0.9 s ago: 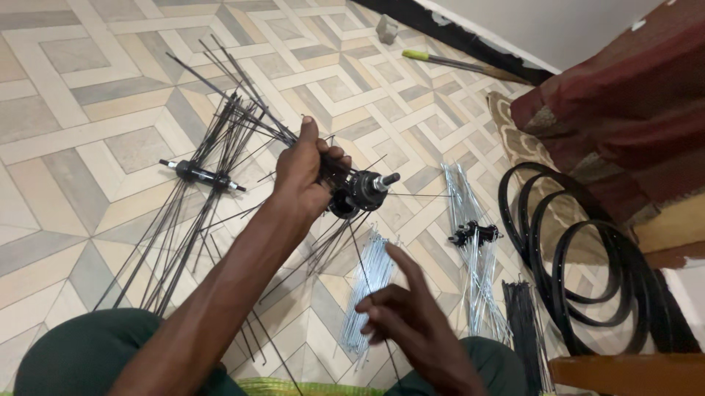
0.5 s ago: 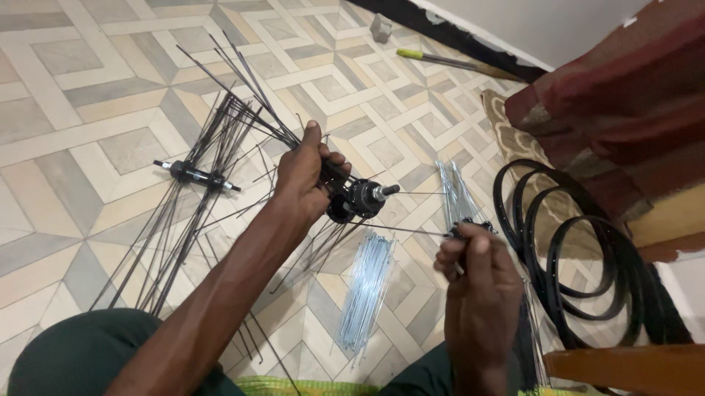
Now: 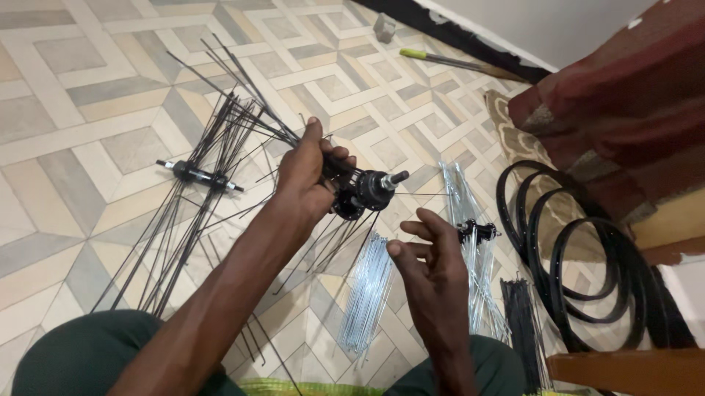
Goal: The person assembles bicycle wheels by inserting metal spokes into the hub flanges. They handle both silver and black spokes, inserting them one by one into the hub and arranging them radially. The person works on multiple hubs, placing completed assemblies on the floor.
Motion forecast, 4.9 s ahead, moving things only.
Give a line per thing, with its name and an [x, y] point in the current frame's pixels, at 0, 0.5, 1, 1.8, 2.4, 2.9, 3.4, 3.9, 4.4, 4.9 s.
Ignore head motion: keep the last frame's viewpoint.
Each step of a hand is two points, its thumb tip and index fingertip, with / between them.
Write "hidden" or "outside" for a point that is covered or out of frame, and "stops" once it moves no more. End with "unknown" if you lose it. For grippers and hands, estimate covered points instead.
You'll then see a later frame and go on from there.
black bicycle hub with black spokes: [361, 194] [366, 213] [324, 229] [348, 208] [352, 209] [343, 200] [346, 214] [345, 205] [339, 189] [338, 197]
left hand: [311, 121]/[324, 145] [333, 116]/[342, 149] [366, 119]/[345, 155] [321, 125]/[317, 147] [312, 125]/[316, 147] [307, 129]/[304, 146] [351, 129]/[355, 135] [336, 116]/[343, 148] [313, 105]/[315, 135] [333, 112]/[329, 140]
right hand: [390, 247]/[416, 214] [329, 251]/[397, 171] [375, 251]/[362, 246] [349, 271]/[397, 213] [321, 246]/[335, 216] [356, 279]/[335, 266] [392, 277]/[395, 255] [398, 268]/[402, 253] [401, 268]/[403, 258] [518, 299]/[504, 268]

